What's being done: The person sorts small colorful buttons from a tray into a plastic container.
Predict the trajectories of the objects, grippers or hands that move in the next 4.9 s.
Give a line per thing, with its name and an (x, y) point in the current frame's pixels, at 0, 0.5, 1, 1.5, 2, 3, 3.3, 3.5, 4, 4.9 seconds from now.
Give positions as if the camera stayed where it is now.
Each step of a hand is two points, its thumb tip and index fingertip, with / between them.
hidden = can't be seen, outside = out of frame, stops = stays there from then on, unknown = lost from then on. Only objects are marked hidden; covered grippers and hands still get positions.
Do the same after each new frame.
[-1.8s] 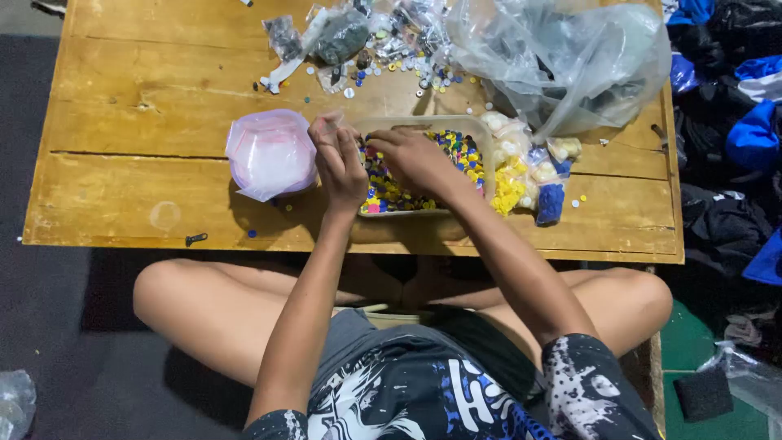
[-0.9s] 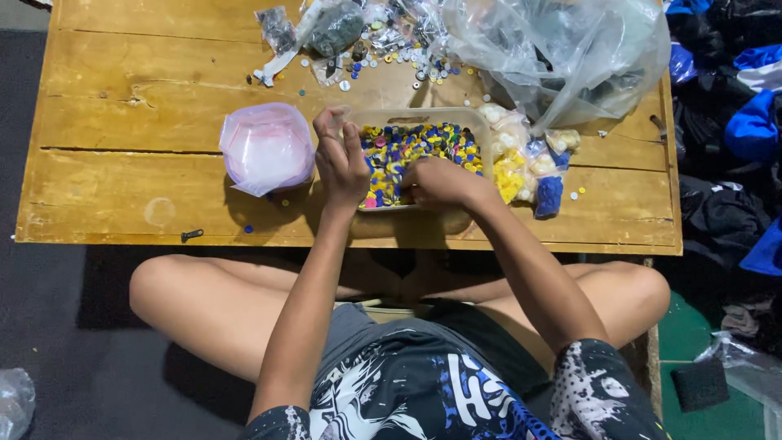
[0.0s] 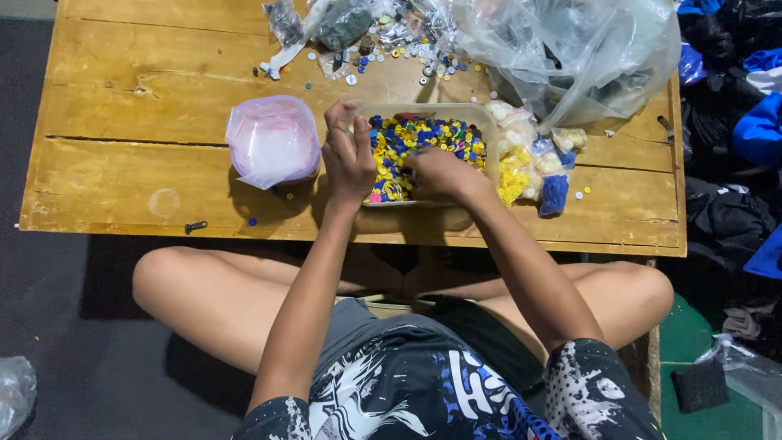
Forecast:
small clear bag of cream buttons: (347, 115) (347, 114) (346, 114) (347, 113) (346, 114) (340, 114) (341, 113) (342, 113) (344, 114) (407, 148)
left hand: (357, 116)/(356, 103) (354, 117)/(356, 104) (357, 117)/(355, 104) (355, 118)/(355, 103) (357, 117)/(355, 102) (350, 118)/(348, 106) (351, 118)/(349, 107) (353, 118)/(350, 107) (355, 119)/(351, 107) (419, 165)/(407, 127)
right hand: (412, 193)/(408, 171) (433, 165)/(420, 151) (402, 192)/(389, 189) (390, 194)/(374, 191) (364, 193)/(369, 190) (397, 177)/(399, 175) (416, 152)/(411, 152) (427, 148)/(416, 139) (472, 129)/(446, 122) (412, 158)/(415, 130)

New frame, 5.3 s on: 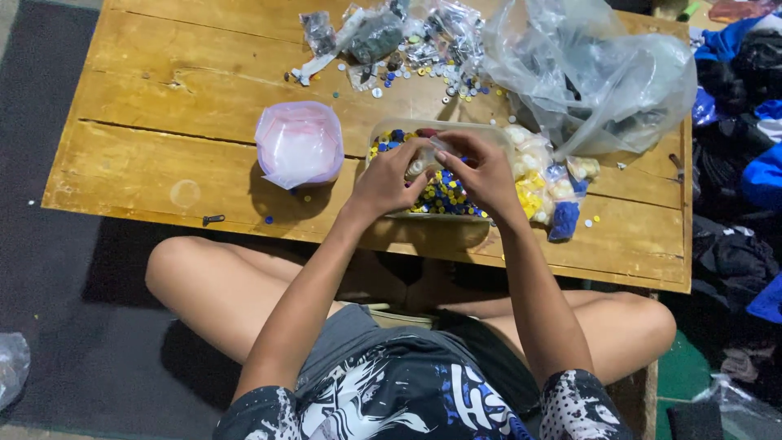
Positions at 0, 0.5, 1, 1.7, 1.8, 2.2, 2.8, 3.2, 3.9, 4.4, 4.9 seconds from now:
small clear bag of cream buttons: (423, 158) (527, 113) (513, 122) stops
small clear bag for pink buttons: hidden hidden hidden hidden hidden (294, 134) (432, 180) (446, 166) (438, 177) (435, 195) (435, 177)
left hand: (428, 175)/(434, 146) (433, 162)/(431, 132) (348, 152)/(351, 155) (300, 147)/(289, 108) (294, 144)/(297, 123) (286, 156)/(304, 133) (430, 185)/(439, 168) (437, 176)/(444, 171) (435, 183)/(435, 179) (433, 207)/(434, 179) (423, 196)/(435, 163)
right hand: (437, 153)/(440, 130) (536, 104)/(533, 90) (511, 137)/(500, 120) (455, 186)/(450, 165) (455, 185)/(450, 164) (450, 182)/(449, 165) (443, 182)/(437, 158) (453, 164)/(448, 153) (442, 180)/(444, 176) (446, 199)/(447, 194) (438, 201)/(430, 182)

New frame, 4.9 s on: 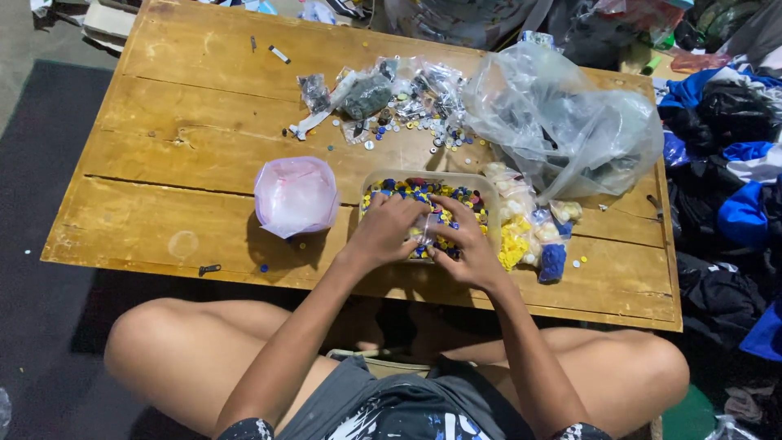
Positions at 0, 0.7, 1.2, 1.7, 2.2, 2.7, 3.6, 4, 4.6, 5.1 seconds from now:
small clear bag for pink buttons: (426, 227) (421, 235) (414, 232) (419, 234) (392, 197) (377, 190) (389, 192) (396, 197) stops
left hand: (416, 244)/(426, 213) (422, 250)/(428, 216) (422, 246)/(430, 220) (419, 246)/(433, 220) (416, 209)/(403, 175) (395, 188)/(381, 166) (412, 201)/(393, 174) (420, 209)/(402, 178) (422, 210)/(409, 183) (421, 211)/(409, 184)
right hand: (430, 251)/(422, 233) (421, 251)/(425, 241) (419, 251)/(421, 238) (412, 254)/(421, 241) (441, 217)/(435, 209) (425, 220)/(424, 207) (465, 202)/(469, 194) (511, 182)/(511, 177) (519, 191)/(512, 189) (519, 188)/(511, 175)

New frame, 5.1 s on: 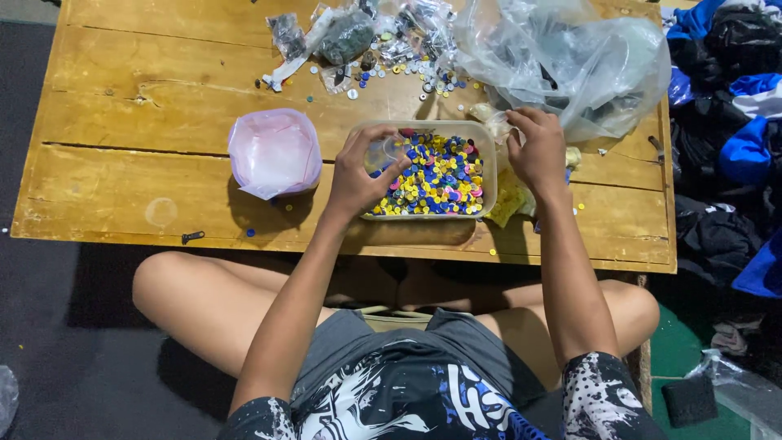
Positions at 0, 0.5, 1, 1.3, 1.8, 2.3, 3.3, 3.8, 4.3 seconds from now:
small clear bag for pink buttons: (385, 152) (386, 156) (392, 155) (395, 159) (402, 166) (386, 149) (402, 161) stops
left hand: (410, 160)/(395, 131) (410, 162)/(400, 134) (415, 170)/(403, 129) (417, 173)/(410, 140) (416, 183)/(414, 148) (408, 161)/(396, 126) (411, 178)/(406, 140) (414, 179)/(408, 141) (416, 171)/(408, 144)
right hand: (515, 132)/(507, 118) (512, 128)/(513, 125) (427, 168)/(428, 159) (441, 165)/(434, 158) (435, 163)/(428, 160) (398, 193)/(400, 180) (428, 146)/(421, 140) (414, 144)/(415, 140) (427, 134)/(420, 134)

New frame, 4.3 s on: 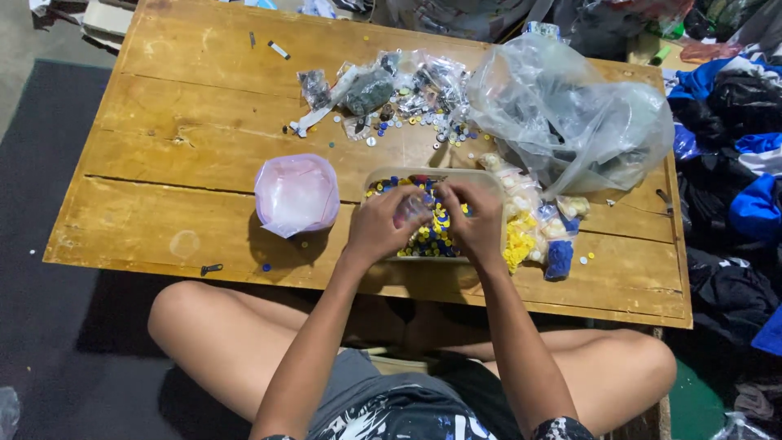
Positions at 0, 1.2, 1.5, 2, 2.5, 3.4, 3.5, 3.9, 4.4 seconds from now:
small clear bag for pink buttons: (415, 208) (400, 201) (397, 201) (399, 202) (399, 202) (408, 204) (408, 205) (383, 201) (370, 182)
left hand: (429, 219)/(422, 193) (425, 206)/(404, 178) (422, 207)/(402, 177) (423, 205)/(404, 176) (424, 207)/(403, 178) (427, 218)/(415, 189) (426, 219)/(418, 190) (394, 198)/(400, 187) (390, 182)/(378, 161)
right hand: (440, 186)/(434, 185) (418, 202)/(422, 202) (416, 209)/(423, 207) (418, 224)/(417, 213) (433, 207)/(424, 193) (436, 198)/(435, 189) (430, 195)/(434, 183) (437, 182)/(430, 182) (396, 193)/(393, 192)

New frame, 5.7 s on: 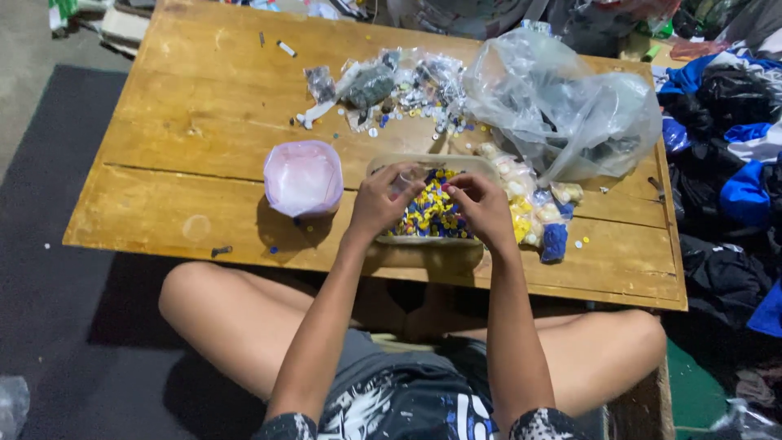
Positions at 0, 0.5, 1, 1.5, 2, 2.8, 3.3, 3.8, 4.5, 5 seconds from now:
left hand: (426, 188)/(420, 169) (433, 203)/(429, 181) (430, 190)/(422, 174) (425, 187)/(418, 171) (428, 188)/(417, 171) stops
right hand: (447, 191)/(447, 183) (440, 180)/(437, 175) (433, 202)/(432, 186) (452, 174)/(443, 167) (441, 187)/(442, 177) (447, 188)/(440, 179) (458, 196)/(453, 185) (442, 208)/(435, 198) (468, 207)/(454, 175) (456, 202)/(447, 179)

